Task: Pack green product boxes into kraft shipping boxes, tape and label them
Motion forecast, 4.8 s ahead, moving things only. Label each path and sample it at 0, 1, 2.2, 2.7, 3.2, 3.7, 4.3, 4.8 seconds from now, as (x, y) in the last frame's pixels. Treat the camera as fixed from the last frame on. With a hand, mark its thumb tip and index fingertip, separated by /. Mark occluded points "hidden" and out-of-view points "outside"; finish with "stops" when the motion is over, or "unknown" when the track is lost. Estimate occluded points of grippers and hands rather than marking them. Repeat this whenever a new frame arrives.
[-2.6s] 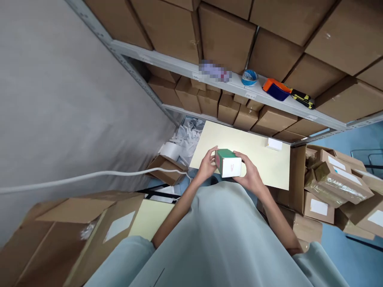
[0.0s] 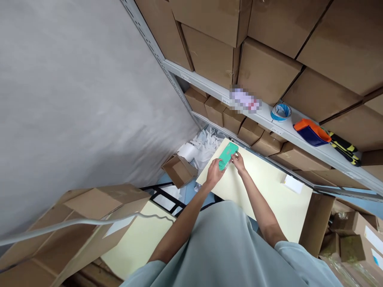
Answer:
green product box: (227, 156) (224, 154) (206, 186) stops
left hand: (223, 168)/(223, 161) (220, 160)/(219, 153) outside outside outside outside outside unknown
right hand: (231, 153)/(233, 151) (234, 102)/(242, 91) outside outside outside outside outside outside

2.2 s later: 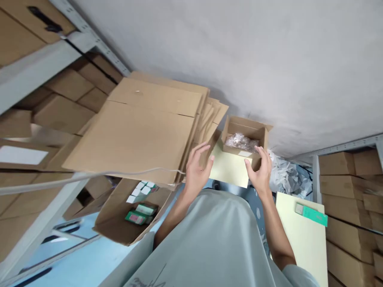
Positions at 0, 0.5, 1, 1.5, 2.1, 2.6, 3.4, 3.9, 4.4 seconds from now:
bundle of flattened kraft boxes: (144, 126) (113, 130) (138, 130) (161, 129) (139, 132) (141, 129) (163, 134) (166, 125) (168, 131)
left hand: (211, 157)/(210, 148) (155, 173)/(143, 165) (181, 177)/(158, 164) (179, 179)/(163, 164) (151, 184)/(143, 165) (135, 178)/(126, 157) (167, 179)/(166, 161) (149, 168)/(137, 145) (163, 176)/(165, 154)
right hand: (247, 160)/(256, 147) (175, 152)/(176, 148) (183, 162)/(186, 152) (179, 173)/(183, 162) (176, 173)/(180, 166) (176, 167)/(177, 167) (191, 170)/(193, 167) (189, 174)/(190, 172) (183, 172)/(180, 173)

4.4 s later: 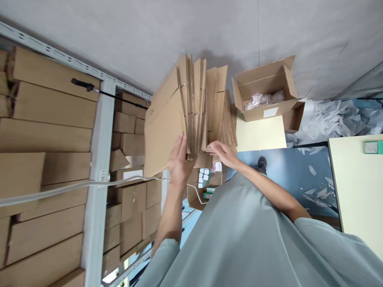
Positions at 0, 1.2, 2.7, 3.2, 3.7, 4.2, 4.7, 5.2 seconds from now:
bundle of flattened kraft boxes: (177, 114) (160, 121) hidden hidden hidden hidden hidden hidden
long kraft shipping box: hidden (208, 129) outside outside outside outside outside outside
left hand: (197, 154)/(188, 136) (180, 159)/(169, 139) outside outside outside outside outside outside
right hand: (210, 145)/(208, 147) (210, 146)/(221, 151) outside outside outside outside outside outside

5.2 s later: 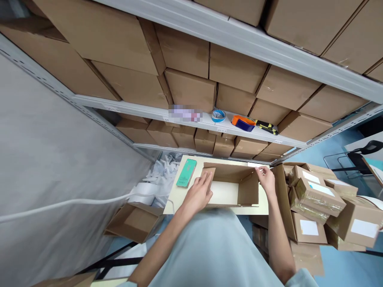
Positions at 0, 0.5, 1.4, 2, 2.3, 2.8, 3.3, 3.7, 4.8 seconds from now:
long kraft shipping box: (231, 185) (228, 183) (224, 180) (226, 182) (226, 181) (226, 184) (225, 183) (225, 183) (216, 181)
left hand: (208, 190)/(211, 173) (207, 187)/(209, 171) (216, 186)/(213, 177) (213, 194)/(209, 176) (215, 182)/(200, 160) (212, 181)/(207, 166) (211, 177)/(204, 168) (211, 176)/(203, 166) (243, 142)/(242, 131)
right hand: (255, 165)/(257, 171) (252, 164)/(254, 172) (241, 170)/(244, 174) (249, 205)/(243, 189) (245, 191)/(263, 173) (243, 186)/(252, 173) (245, 180)/(248, 179) (245, 180)/(250, 172) (239, 125)/(245, 122)

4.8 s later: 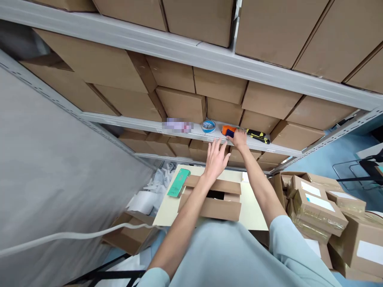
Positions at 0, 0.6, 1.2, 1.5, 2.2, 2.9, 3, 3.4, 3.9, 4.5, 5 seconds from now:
orange and blue tape dispenser: (231, 132) (225, 174) (216, 198) (214, 201) (211, 205) (209, 197) (207, 194) (206, 194) (204, 191) (203, 192) (199, 192)
left hand: (228, 154)/(227, 143) (198, 182)/(198, 172) (186, 210)/(189, 206) (182, 214)/(186, 210) (181, 209)/(181, 210) (174, 193)/(177, 195) (177, 190)/(179, 194) (182, 192)/(182, 195) (181, 189)/(180, 194) (184, 190)/(181, 194) (185, 190)/(181, 193)
right hand: (229, 136)/(236, 132) (223, 182)/(228, 177) (215, 207)/(215, 201) (213, 211)/(213, 205) (210, 215)/(213, 209) (207, 206)/(219, 202) (204, 201)/(217, 199) (203, 202)/(217, 199) (200, 197)/(215, 195) (198, 197)/(212, 197) (193, 196)/(210, 196)

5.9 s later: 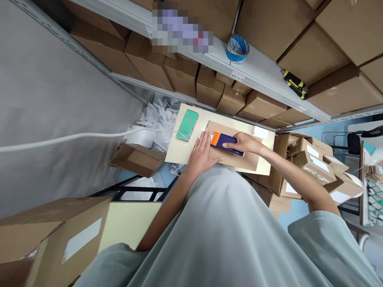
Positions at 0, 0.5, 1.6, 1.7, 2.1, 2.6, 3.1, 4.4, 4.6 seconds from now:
long kraft shipping box: (231, 148) (235, 148) (232, 146) (231, 146) (229, 147) (237, 146) (254, 148) (243, 145) (243, 146)
orange and blue tape dispenser: (227, 143) (255, 154) (286, 161) (284, 160) (274, 159) (270, 157) (278, 94) (267, 75) (267, 75)
left hand: (223, 157)/(212, 132) (224, 158)/(213, 134) (216, 156)/(208, 133) (216, 156)/(208, 133) (216, 156)/(207, 133) (227, 155)/(214, 133) (282, 126)/(276, 96) (222, 139)/(208, 130) (221, 135)/(213, 130)
right hand: (219, 147)/(236, 148) (249, 159)/(261, 161) (289, 164)/(288, 165) (285, 164)/(287, 165) (273, 161)/(278, 164) (268, 161)/(268, 161) (276, 102)/(279, 98) (257, 145)/(254, 140) (259, 145)/(255, 141)

